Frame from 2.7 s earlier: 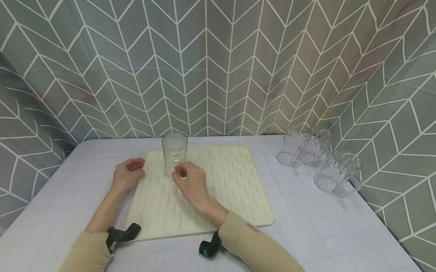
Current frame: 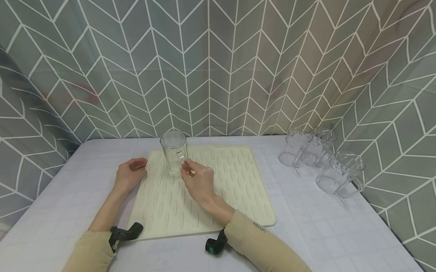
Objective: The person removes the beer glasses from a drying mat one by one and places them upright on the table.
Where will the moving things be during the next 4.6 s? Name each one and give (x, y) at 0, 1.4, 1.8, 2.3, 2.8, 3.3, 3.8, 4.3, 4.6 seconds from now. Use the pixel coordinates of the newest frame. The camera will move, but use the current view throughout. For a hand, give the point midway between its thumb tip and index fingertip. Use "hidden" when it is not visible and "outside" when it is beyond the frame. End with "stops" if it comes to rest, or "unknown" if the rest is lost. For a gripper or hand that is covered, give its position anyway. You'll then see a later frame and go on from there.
clear glass beer mug: (175, 152) (187, 152) (192, 152) (200, 152) (209, 152) (215, 153) (222, 153) (229, 153) (235, 153)
right hand: (180, 167) (193, 168) (199, 168) (208, 168) (216, 169) (223, 169) (231, 171) (239, 171) (245, 171)

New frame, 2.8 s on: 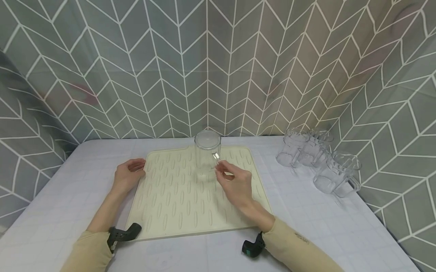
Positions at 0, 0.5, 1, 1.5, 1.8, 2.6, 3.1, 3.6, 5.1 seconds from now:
clear glass beer mug: (208, 152) (214, 153) (221, 153) (228, 153) (233, 153) (237, 153) (236, 152) (235, 152) (231, 153)
left hand: (139, 168) (139, 168) (139, 167) (139, 167) (139, 167) (140, 167) (139, 165) (139, 164) (184, 159)
right hand: (215, 169) (222, 169) (229, 170) (237, 171) (243, 171) (248, 171) (247, 171) (246, 172) (244, 173)

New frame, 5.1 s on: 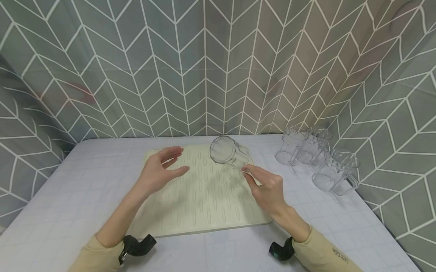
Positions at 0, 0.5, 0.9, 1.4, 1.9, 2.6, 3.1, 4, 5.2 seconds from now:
clear glass beer mug: (230, 153) (226, 155) (223, 156) (221, 159) (219, 161) (217, 162) (216, 162) (213, 158) (211, 154)
left hand: (182, 159) (196, 163) (201, 164) (204, 164) (206, 165) (207, 166) (206, 167) (202, 165) (199, 162)
right hand: (243, 173) (241, 175) (239, 177) (237, 180) (235, 181) (234, 181) (233, 182) (236, 176) (234, 175)

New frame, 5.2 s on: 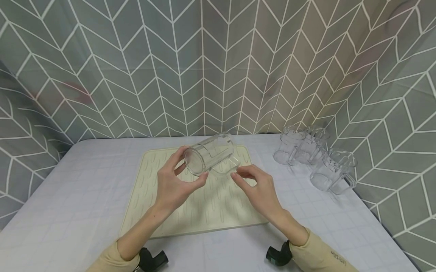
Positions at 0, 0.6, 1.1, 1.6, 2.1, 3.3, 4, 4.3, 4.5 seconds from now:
clear glass beer mug: (209, 154) (212, 154) (216, 155) (218, 154) (219, 155) stops
left hand: (196, 161) (198, 162) (203, 166) (206, 168) (206, 170) (205, 171) (205, 171) (200, 170) (194, 168)

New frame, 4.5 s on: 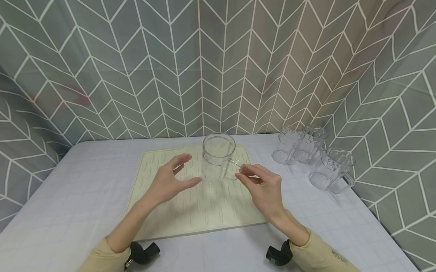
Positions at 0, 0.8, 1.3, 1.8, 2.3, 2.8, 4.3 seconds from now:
clear glass beer mug: (217, 159) (219, 158) (220, 158) (221, 157) (222, 157) (224, 157) (266, 159)
left hand: (193, 168) (155, 161) (137, 165) (135, 171) stops
right hand: (237, 175) (238, 174) (239, 174) (239, 173) (240, 172) (242, 171) (284, 177)

